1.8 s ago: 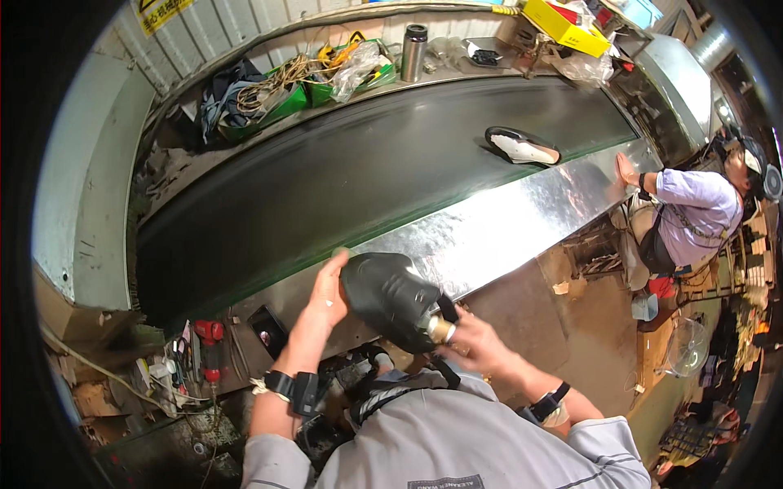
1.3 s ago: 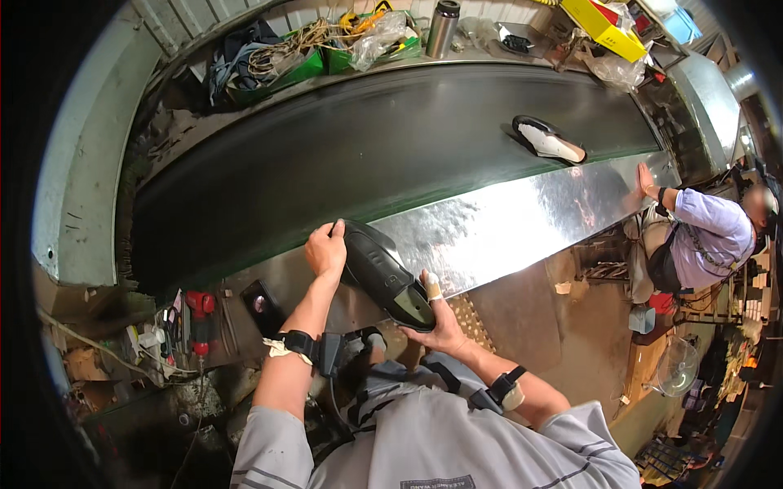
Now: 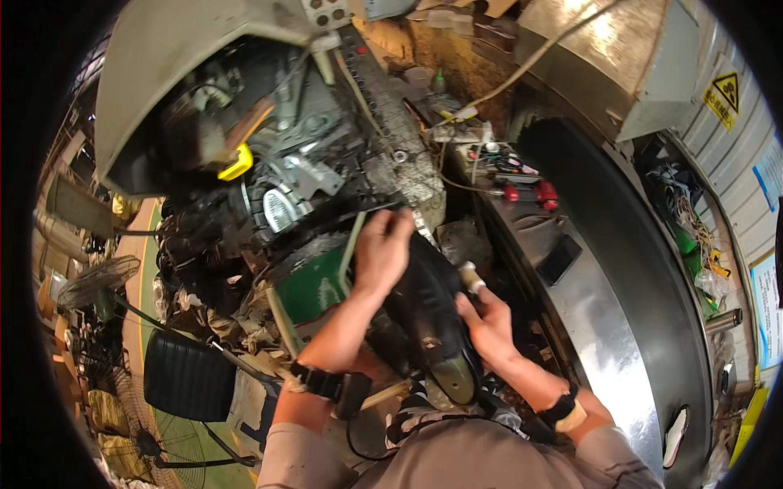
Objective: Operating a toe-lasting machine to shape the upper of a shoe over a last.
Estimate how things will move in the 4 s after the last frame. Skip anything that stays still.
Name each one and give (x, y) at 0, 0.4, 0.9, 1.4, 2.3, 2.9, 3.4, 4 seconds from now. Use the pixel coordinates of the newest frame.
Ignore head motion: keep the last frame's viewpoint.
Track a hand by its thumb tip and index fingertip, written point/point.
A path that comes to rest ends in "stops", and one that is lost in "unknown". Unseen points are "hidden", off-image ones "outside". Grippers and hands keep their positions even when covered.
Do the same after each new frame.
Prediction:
black leather shoe upper: (427, 306) (278, 255) (279, 223) (288, 226) stops
green shoe last: (450, 377) (299, 318) (291, 270) (304, 273) stops
left hand: (408, 211)/(403, 230) (254, 261)/(270, 264) (272, 244)/(283, 247) (279, 250)/(292, 247) (268, 263)/(282, 263) (307, 374)/(308, 374) (236, 318)/(247, 313) (460, 317)/(479, 240)
right hand: (457, 298)/(457, 285) (322, 248)/(322, 242) (317, 221)/(336, 210) (322, 223)/(338, 211) (333, 223)/(348, 220) (434, 244)/(454, 234) (431, 224)/(440, 219) (463, 323)/(489, 266)

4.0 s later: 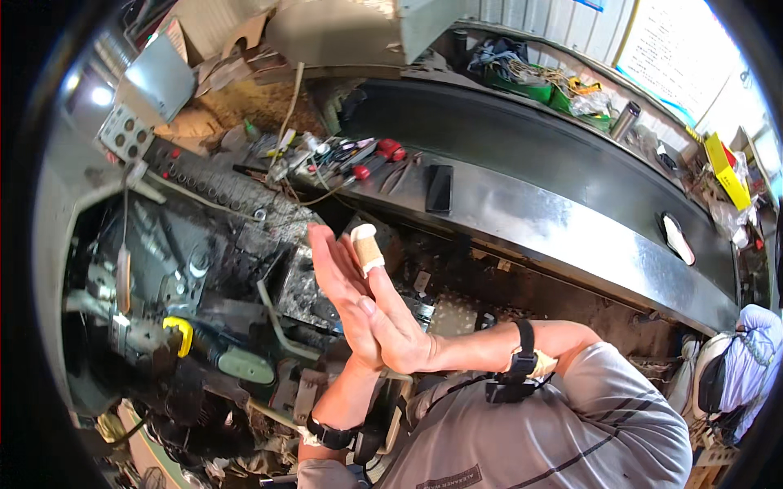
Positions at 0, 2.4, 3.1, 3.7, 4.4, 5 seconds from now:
black leather shoe upper: (210, 345) hidden (380, 256) (575, 217) (669, 220) (669, 220)
green shoe last: (245, 366) hidden (406, 234) (578, 221) (669, 214) (669, 214)
black leather shoe upper: hidden hidden hidden hidden (393, 88) (440, 105)
right hand: (357, 310)/(343, 251) (486, 229)/(486, 229) (466, 191)/(453, 192) (619, 204)/(625, 197) (511, 234)/(504, 222) (517, 187)/(523, 182)

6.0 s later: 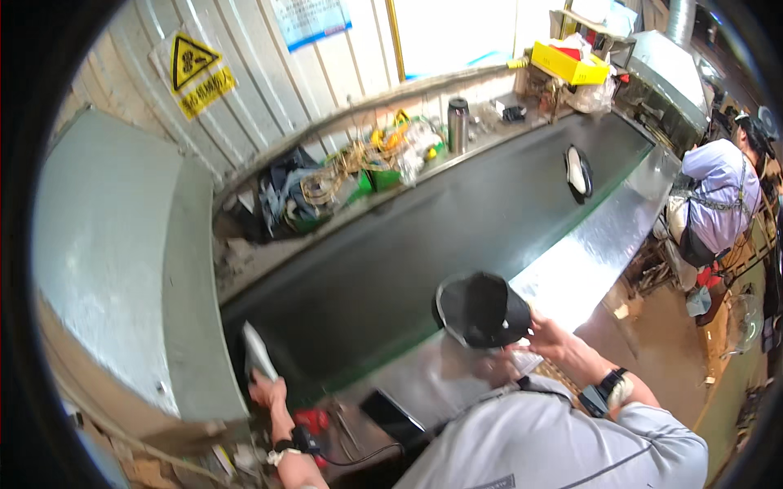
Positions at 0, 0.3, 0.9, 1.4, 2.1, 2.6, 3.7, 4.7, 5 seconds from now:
black leather shoe upper: (482, 311) (507, 308) (504, 365) (465, 367) (491, 374) outside hidden hidden hidden
green shoe last: (258, 355) (377, 364) (432, 352) (498, 374) (529, 380) (543, 480) hidden outside outside
left hand: (272, 391)/(249, 380) (397, 384)/(393, 363) (434, 352)/(448, 348) (407, 337)/(400, 343) (442, 355)/(427, 366) outside outside outside outside
right hand: (526, 309)/(510, 307) (539, 300)/(523, 303) (541, 354)/(528, 337) (501, 400)/(498, 348) (535, 394)/(518, 359) (477, 457)/(462, 449) outside outside outside

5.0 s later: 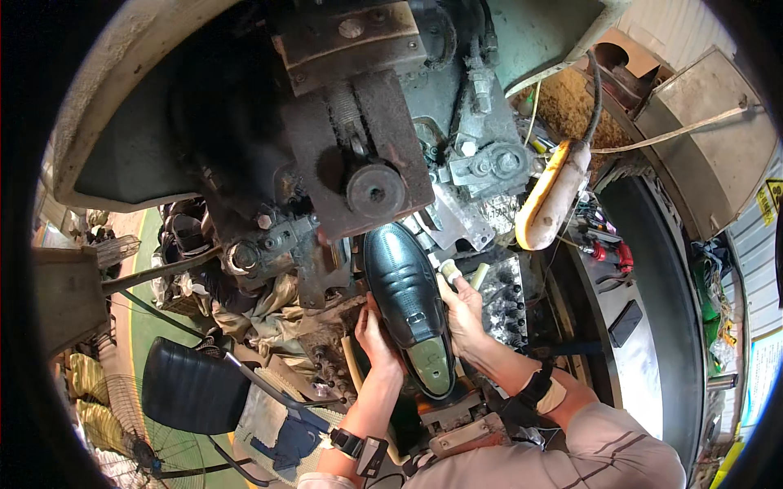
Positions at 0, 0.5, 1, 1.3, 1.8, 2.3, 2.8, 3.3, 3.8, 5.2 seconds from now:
green shoe last: (429, 364) (427, 361) (427, 361) (427, 361) (427, 361) (427, 356) (433, 349) (439, 359) (428, 333) (425, 343)
left hand: (368, 297)/(384, 296) (314, 361)/(309, 358) (314, 386)/(319, 386) (327, 378)/(334, 380) (313, 342)/(310, 332) (375, 308)/(402, 292) (373, 295)/(406, 283) (416, 320)/(374, 295) (449, 322)/(379, 297) unknown
right hand: (438, 276)/(435, 265) (510, 293)/(516, 283) (550, 307)/(557, 300) (559, 308)/(561, 304) (486, 287)/(478, 278) (442, 285)/(402, 295) (449, 287)/(412, 296) (483, 327)/(485, 305) (483, 332)/(484, 316) unknown

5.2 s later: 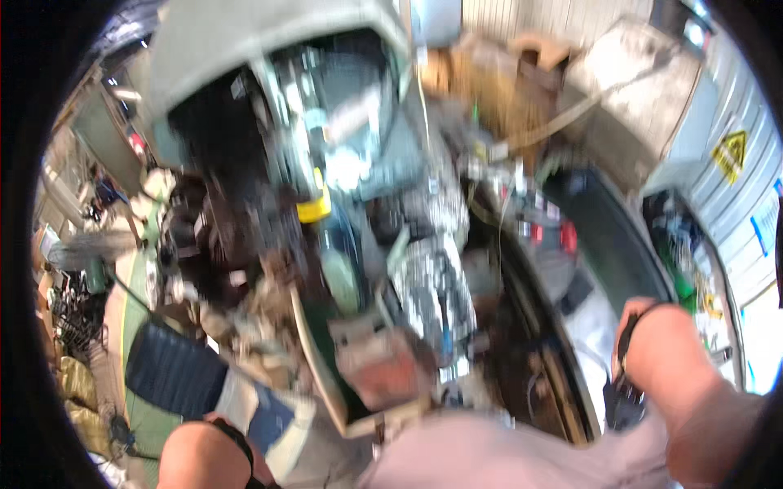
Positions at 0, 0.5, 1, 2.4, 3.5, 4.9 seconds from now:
black leather shoe upper: (339, 244) (339, 244) (339, 244) (411, 348) (670, 441) (670, 435)
green shoe last: (343, 284) (343, 284) (343, 284) (448, 419) (667, 442) (667, 438)

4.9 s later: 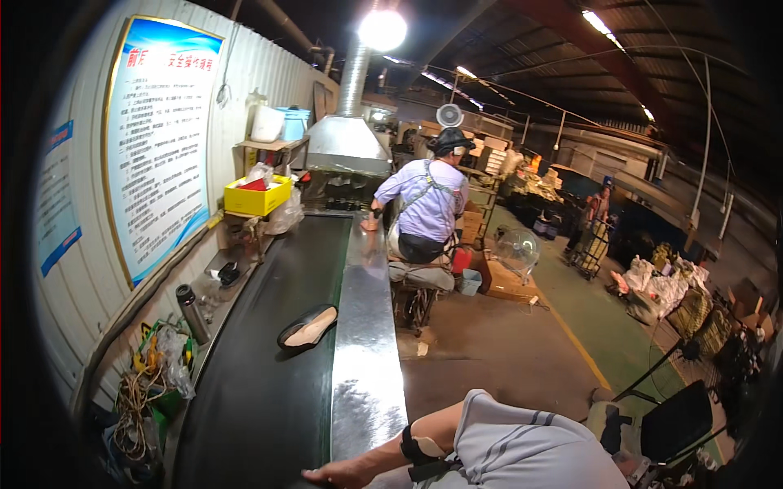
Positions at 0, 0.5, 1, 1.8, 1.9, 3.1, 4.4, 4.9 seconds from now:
black leather shoe upper: hidden (319, 453) (309, 448) (382, 474) (382, 476) (380, 482) outside outside
green shoe last: hidden hidden hidden (340, 478) (338, 477) (441, 449) outside outside
right hand: (318, 480)/(311, 481) (351, 429)/(340, 448) (373, 405)/(363, 423) (453, 443)/(445, 441) (453, 445)/(445, 445) (445, 447)/(405, 449) outside unknown

